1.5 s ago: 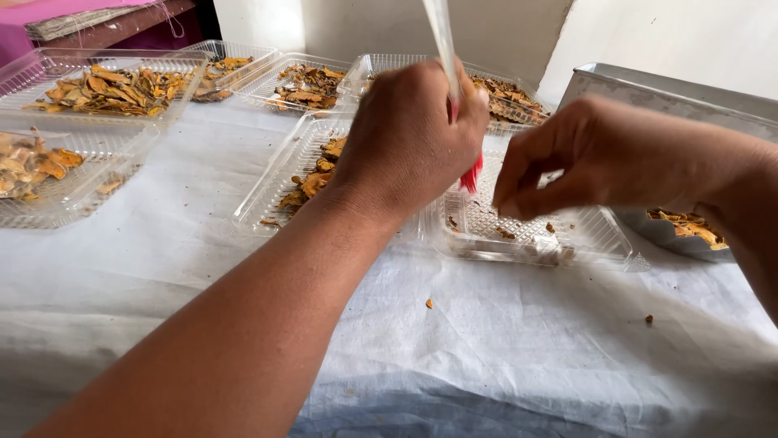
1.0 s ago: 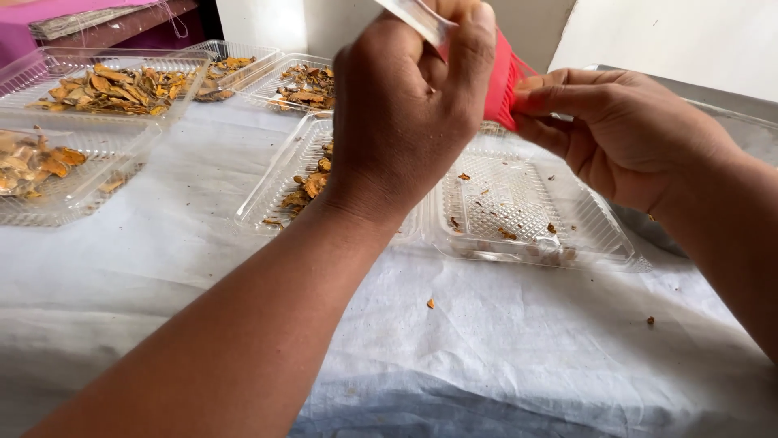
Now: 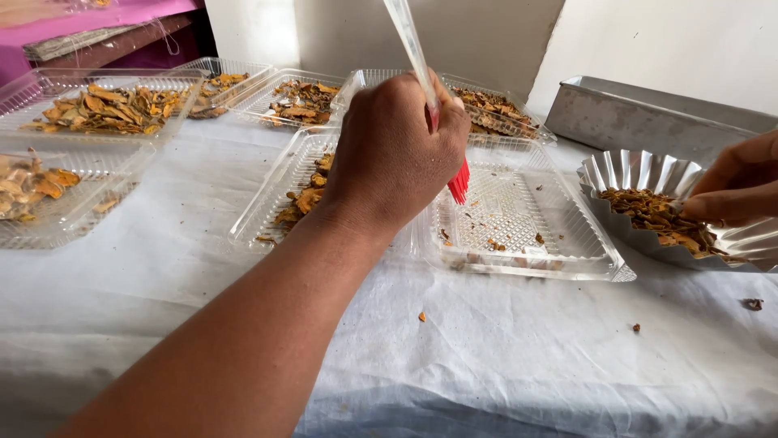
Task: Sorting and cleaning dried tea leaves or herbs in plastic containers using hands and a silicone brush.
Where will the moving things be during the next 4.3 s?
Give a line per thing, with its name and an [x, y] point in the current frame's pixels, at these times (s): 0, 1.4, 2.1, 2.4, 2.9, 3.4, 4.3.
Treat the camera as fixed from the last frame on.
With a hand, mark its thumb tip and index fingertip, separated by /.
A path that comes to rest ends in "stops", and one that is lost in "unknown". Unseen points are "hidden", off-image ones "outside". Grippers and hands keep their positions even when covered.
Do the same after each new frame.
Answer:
red silicone brush with clear handle: [438, 124] [442, 131] [439, 74] [425, 79] [393, 57] [345, 39] [331, 60]
clear plastic clamshell container: [422, 204] [422, 204] [422, 204] [422, 204] [422, 204] [435, 195] [437, 196]
small dried orange slice: hidden [538, 242] [501, 105] [631, 105] hidden hidden hidden
left hand: [447, 105]/[421, 144] [443, 116]/[428, 144] [458, 48]/[458, 82] [435, 47]/[443, 69] [400, 18]/[389, 73] outside/[312, 55] [307, 44]/[309, 50]
right hand: [689, 213]/[689, 203] [549, 238]/[542, 254] [505, 116]/[500, 118] [627, 99]/[624, 92] [617, 170]/[603, 162] [533, 283]/[537, 268] [398, 129]/[399, 139]

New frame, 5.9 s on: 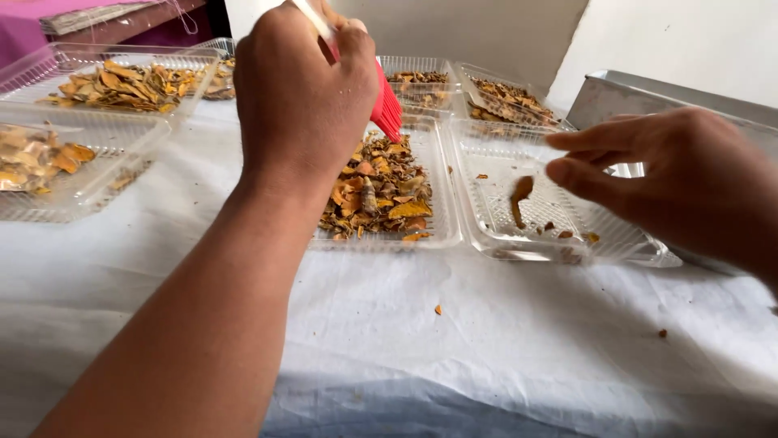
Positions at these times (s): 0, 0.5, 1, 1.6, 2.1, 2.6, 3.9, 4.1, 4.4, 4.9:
red silicone brush with clear handle: [343, 58] [358, 82] [354, 81] [382, 71] [391, 57] [393, 81] [384, 63] [382, 64] [414, 54] [401, 72]
clear plastic clamshell container: [452, 186] [452, 186] [452, 186] [523, 202] stops
fluted metal tin: [699, 237] [725, 235] [772, 230] stops
curved dried brown-orange slice: [520, 201] [582, 252] stops
broad dried orange slice: hidden hidden hidden [422, 210] [422, 210] [425, 212] [421, 216] [423, 214] [461, 133] [556, 106]
left hand: [345, 31]/[323, 81] [367, 57]/[370, 93] [363, 56]/[367, 87] [381, 43]/[359, 80] [395, 15]/[367, 54] [399, 51]/[401, 85] [385, 28]/[365, 86] [386, 27]/[357, 81] [423, 16]/[390, 87] [409, 41]/[413, 76]

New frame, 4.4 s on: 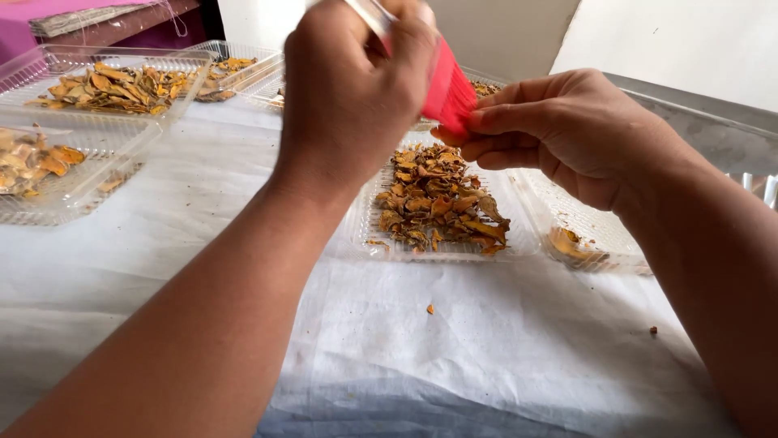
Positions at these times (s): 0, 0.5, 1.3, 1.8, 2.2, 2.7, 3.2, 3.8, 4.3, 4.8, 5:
red silicone brush with clear handle: [407, 49] [395, 68] [390, 67] [413, 75] [397, 67] [385, 58] [408, 72] [403, 78] [400, 78] [396, 67] [404, 54]
broad dried orange slice: [455, 129] [547, 102] [560, 154] [573, 211] stops
small dried herb piece: hidden hidden [432, 204] [486, 98] [529, 67] hidden hidden hidden hidden hidden hidden
small pinkish dried slice: hidden hidden hidden hidden hidden [432, 180] [480, 106] [564, 186] stops
small dried brown piece: hidden hidden hidden hidden hidden hidden hidden hidden [454, 181] [445, 149] [472, 110]
left hand: [415, 11]/[384, 82] [402, 36]/[406, 72] [400, 39]/[401, 73] [413, 41]/[409, 84] [399, 40]/[405, 71] [384, 24]/[369, 73] [421, 45]/[415, 82] [411, 46]/[403, 90] [408, 44]/[408, 83] [399, 23]/[377, 78] [402, 27]/[374, 72]
right hand: [470, 119]/[466, 121] [554, 91]/[548, 97] [439, 214]/[435, 208] [494, 98]/[493, 96] [534, 80]/[532, 75] [442, 186]/[427, 172] [494, 110]/[474, 111] [500, 154]/[515, 160] [460, 187]/[455, 187] [455, 165]/[445, 147] [477, 118]/[468, 114]

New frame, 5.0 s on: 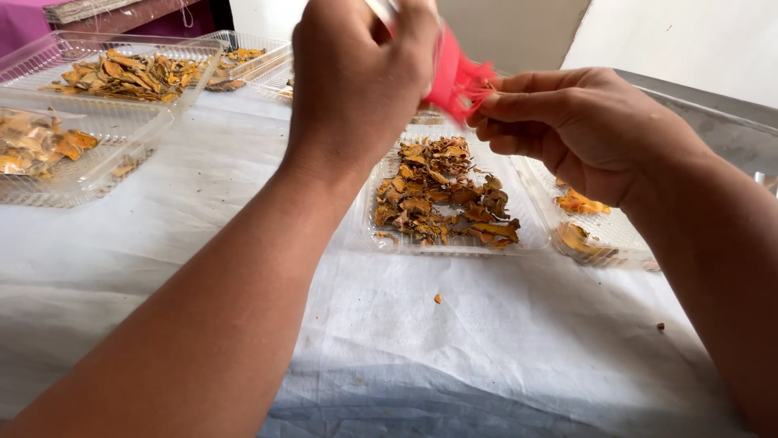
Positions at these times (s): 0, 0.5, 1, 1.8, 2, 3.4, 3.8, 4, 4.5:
red silicone brush with clear handle: [413, 43] [401, 56] [404, 57] [410, 62] [418, 37] [402, 48] [423, 40] [413, 37] [408, 59]
small dried brown piece: [479, 102] [542, 67] hidden hidden hidden hidden hidden hidden hidden
pinch of dried herb pieces: hidden hidden [478, 207] [484, 111] [493, 99] hidden hidden hidden hidden
bunch of dried brown-orange slices: hidden hidden hidden [488, 212] [488, 212] [466, 156] [499, 111] [492, 101] [566, 183]
left hand: [412, 15]/[383, 60] [404, 27]/[407, 62] [404, 25]/[382, 57] [417, 38]/[409, 81] [415, 17]/[406, 73] [408, 1]/[367, 55] outside/[422, 74] [424, 13]/[384, 69] [410, 29]/[414, 69]
right hand: [485, 110]/[475, 106] [544, 98]/[538, 77] [477, 234]/[469, 193] [494, 100]/[482, 100] [498, 87]/[489, 85] [464, 149]/[472, 164] [499, 96]/[503, 112] [500, 90]/[490, 94] [551, 154]/[568, 166]

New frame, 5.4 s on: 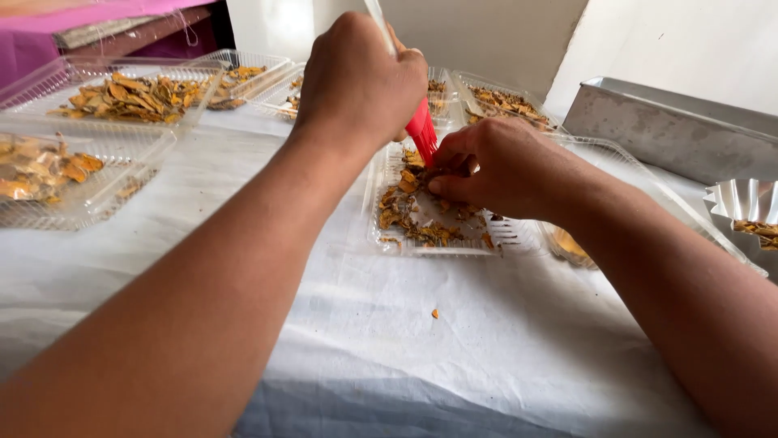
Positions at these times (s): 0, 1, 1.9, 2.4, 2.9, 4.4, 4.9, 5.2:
red silicone brush with clear handle: [401, 83] [366, 64] [382, 78] [379, 80] [378, 80] [381, 106] [373, 99] [353, 85]
bunch of dried brown-orange slices: [435, 178] [465, 106] [460, 106] [602, 151] hidden hidden hidden hidden
left hand: [401, 62]/[382, 83] [374, 47]/[372, 73] [391, 61]/[390, 86] [386, 67]/[387, 88] [385, 68]/[381, 92] [393, 102]/[386, 119] [384, 91]/[383, 107] [359, 80]/[365, 96]
right hand: [438, 188]/[431, 178] [469, 99]/[465, 98] [469, 99]/[460, 96] [574, 136]/[568, 134] [420, 205]/[434, 155] [508, 111]/[504, 103] [502, 137]/[510, 138] [393, 222]/[404, 160]

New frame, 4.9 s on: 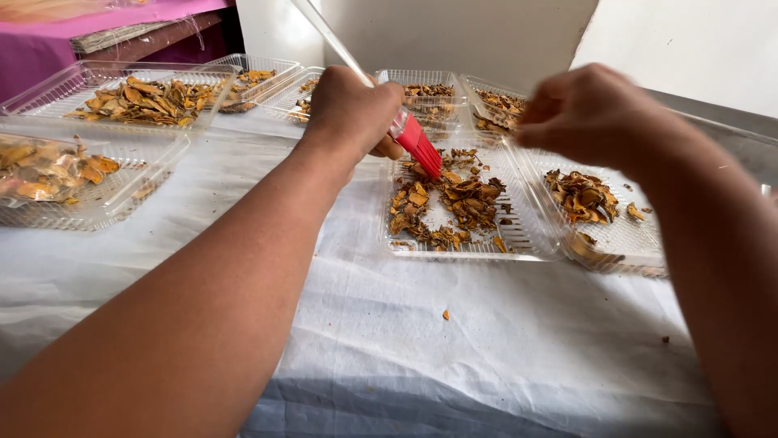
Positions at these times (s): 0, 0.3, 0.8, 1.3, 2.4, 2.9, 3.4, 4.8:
red silicone brush with clear handle: [383, 103] [364, 90] [378, 100] [386, 100] [394, 99] [388, 98] [382, 87] [376, 80]
pinch of dried herb pieces: hidden hidden [432, 185] [472, 109] [556, 118] hidden hidden hidden
pinch of dried herb pieces: hidden hidden hidden hidden hidden [470, 208] [475, 145] hidden
left hand: [394, 96]/[393, 111] [369, 85]/[375, 101] [386, 94]/[386, 115] [400, 102]/[402, 113] [401, 94]/[400, 114] [400, 95]/[398, 113] [401, 89]/[401, 99] [383, 78]/[387, 95]
right hand: [511, 142]/[519, 143] [403, 226]/[413, 164] [449, 192]/[442, 193] [486, 101]/[483, 103] [555, 117]/[555, 119] [476, 222]/[466, 206] [478, 138]/[476, 139] [471, 162]/[484, 136]

